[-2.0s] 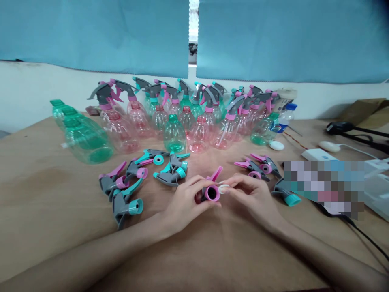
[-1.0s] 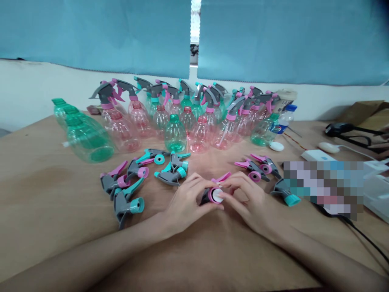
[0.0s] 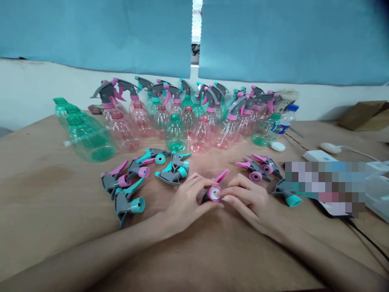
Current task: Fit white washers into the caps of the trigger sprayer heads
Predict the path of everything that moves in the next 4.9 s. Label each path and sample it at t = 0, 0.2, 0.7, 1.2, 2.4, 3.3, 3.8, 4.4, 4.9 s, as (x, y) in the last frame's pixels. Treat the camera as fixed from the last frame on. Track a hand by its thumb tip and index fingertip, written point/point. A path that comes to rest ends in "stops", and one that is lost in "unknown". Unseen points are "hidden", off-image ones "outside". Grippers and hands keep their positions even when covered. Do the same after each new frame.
pink and grey trigger sprayer head: (211, 191) (211, 190) (213, 194) (212, 193) (214, 190) (214, 188) (214, 189) (212, 187) (210, 180)
white washer: (215, 193) (214, 193) (218, 197) (217, 197) (216, 195) (215, 192) (215, 194) (213, 191) (212, 183)
left hand: (223, 204)/(219, 190) (222, 203)/(218, 191) (221, 204)/(222, 191) (221, 204)/(223, 190) (218, 200)/(222, 188) (220, 200)/(221, 188) (221, 201)/(223, 187) (217, 198)/(220, 183) (215, 189)/(216, 178)
right hand: (227, 197)/(217, 198) (224, 198)/(217, 199) (226, 201)/(219, 198) (224, 200)/(220, 195) (215, 202)/(226, 195) (214, 195)/(222, 187) (216, 189)/(219, 185) (220, 187)/(217, 184) (228, 183)/(223, 189)

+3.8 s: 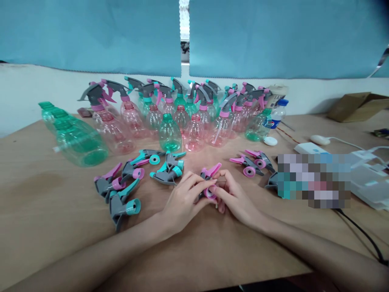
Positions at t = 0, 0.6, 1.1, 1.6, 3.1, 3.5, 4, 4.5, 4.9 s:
pink and grey trigger sprayer head: (207, 187) (205, 185) (203, 178) (247, 158) (265, 178) stops
white washer: (209, 191) (208, 188) (206, 180) (247, 159) hidden hidden hidden hidden hidden
teal and grey trigger sprayer head: (166, 175) (166, 175) (166, 175) (166, 175) (171, 176) (169, 176) (191, 192) (193, 189) (194, 188)
white washer: hidden hidden hidden hidden hidden (173, 175) (196, 196) (198, 191) (198, 190)
left hand: (215, 198)/(217, 184) (212, 195)/(214, 181) (209, 186)/(209, 176) (248, 164)/(253, 154) (173, 182)/(173, 164) (173, 181)/(174, 166) (196, 199)/(200, 191) (201, 201)/(201, 185) (200, 198)/(203, 185)
right hand: (210, 187)/(214, 182) (213, 184)/(211, 181) (220, 180)/(217, 186) (230, 215)/(229, 219) (215, 183)/(219, 187) (214, 187)/(217, 192) (211, 209)/(211, 196) (201, 216)/(197, 193) (199, 212)/(198, 191)

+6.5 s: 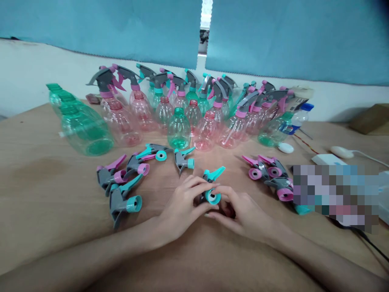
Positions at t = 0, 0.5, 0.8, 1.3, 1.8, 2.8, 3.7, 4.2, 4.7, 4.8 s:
white washer: (212, 196) (213, 195) (213, 195) (213, 194) (214, 195) (215, 196) (224, 190) (218, 184) stops
right hand: (213, 213)/(211, 197) (211, 213)/(217, 212) (212, 213)/(216, 211) (220, 201)/(216, 199) (217, 201)/(219, 201) (223, 201)/(221, 208) (232, 190)/(228, 197) (218, 188)/(227, 186) (219, 188)/(220, 183) (219, 189)/(222, 185)

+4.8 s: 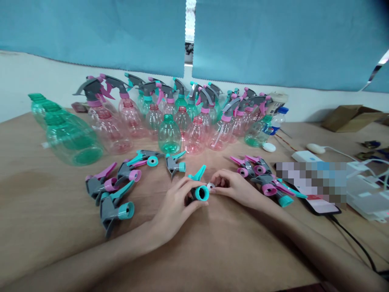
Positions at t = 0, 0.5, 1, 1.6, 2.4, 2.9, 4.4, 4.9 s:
white washer: (210, 187) (215, 187) (209, 200) (207, 198) (206, 199) (206, 198) (207, 197) (203, 192)
left hand: (204, 201)/(208, 191) (205, 202)/(207, 193) (208, 207)/(211, 197) (210, 209)/(211, 196) (209, 207)/(210, 198) (209, 206)/(211, 196) (207, 205)/(210, 195) (205, 197)/(207, 187)
right hand: (209, 190)/(213, 186) (214, 187)/(213, 191) (208, 198)/(207, 200) (212, 193)/(216, 194) (216, 204)/(210, 198) (213, 205)/(209, 199) (207, 201)/(207, 198) (211, 198)/(205, 193)

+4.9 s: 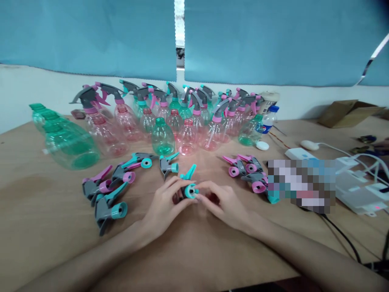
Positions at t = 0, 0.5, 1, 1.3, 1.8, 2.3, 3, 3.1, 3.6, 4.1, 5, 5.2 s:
teal and grey trigger sprayer head: (188, 188) (212, 166) (248, 166) (244, 163) stops
white washer: (191, 191) (218, 169) (236, 167) (247, 166) (247, 166) (247, 166) hidden hidden hidden hidden hidden hidden
teal and grey trigger sprayer head: (168, 165) (168, 165) (168, 165) (168, 165) (179, 173) (192, 185) (195, 188) (196, 188) (193, 185) (193, 188) (196, 188) (196, 189)
left hand: (194, 197)/(196, 187) (215, 176)/(218, 164) (244, 179)/(254, 165) (206, 170)/(211, 165) (183, 181)/(183, 174) (196, 194)/(197, 185) (198, 197)/(202, 188) (198, 196)/(202, 188) (195, 194)/(200, 184) (195, 195)/(200, 185) (202, 197)/(203, 189) (199, 197)/(203, 189)
right hand: (199, 197)/(194, 193) (214, 201)/(221, 191) (212, 208)/(218, 196) (211, 200)/(212, 198) (207, 190)/(207, 192) (202, 197)/(199, 189) stops

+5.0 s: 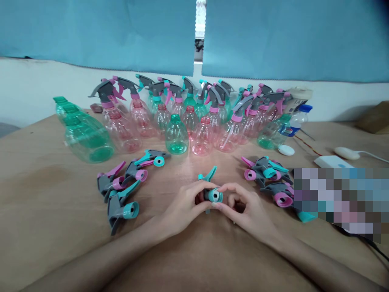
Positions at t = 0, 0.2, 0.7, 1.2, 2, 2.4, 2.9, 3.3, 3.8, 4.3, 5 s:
teal and grey trigger sprayer head: (211, 193) (211, 193) (213, 196) (212, 196) (212, 190) (207, 186) (208, 191) (214, 196) (214, 198) stops
white washer: (216, 195) (216, 196) (219, 198) (218, 198) (227, 201) (227, 183) (230, 182) (229, 187) (231, 191) (219, 199) (220, 200)
left hand: (219, 204)/(220, 195) (215, 203)/(219, 194) (217, 206)/(220, 197) (215, 204)/(220, 196) (213, 200)/(218, 192) (213, 198)/(214, 185) (213, 202)/(217, 190) (217, 206)/(223, 190) (215, 205)/(226, 191) (216, 207)/(222, 191) (216, 206)/(225, 193)
right hand: (216, 204)/(217, 194) (216, 206)/(216, 194) (215, 208)/(220, 201) (214, 210)/(217, 201) (215, 202)/(227, 203) (227, 185)/(231, 181) (228, 184)/(224, 185) (228, 189)/(227, 196) (228, 192)/(231, 190) (218, 201)/(227, 196) (225, 205)/(224, 198)

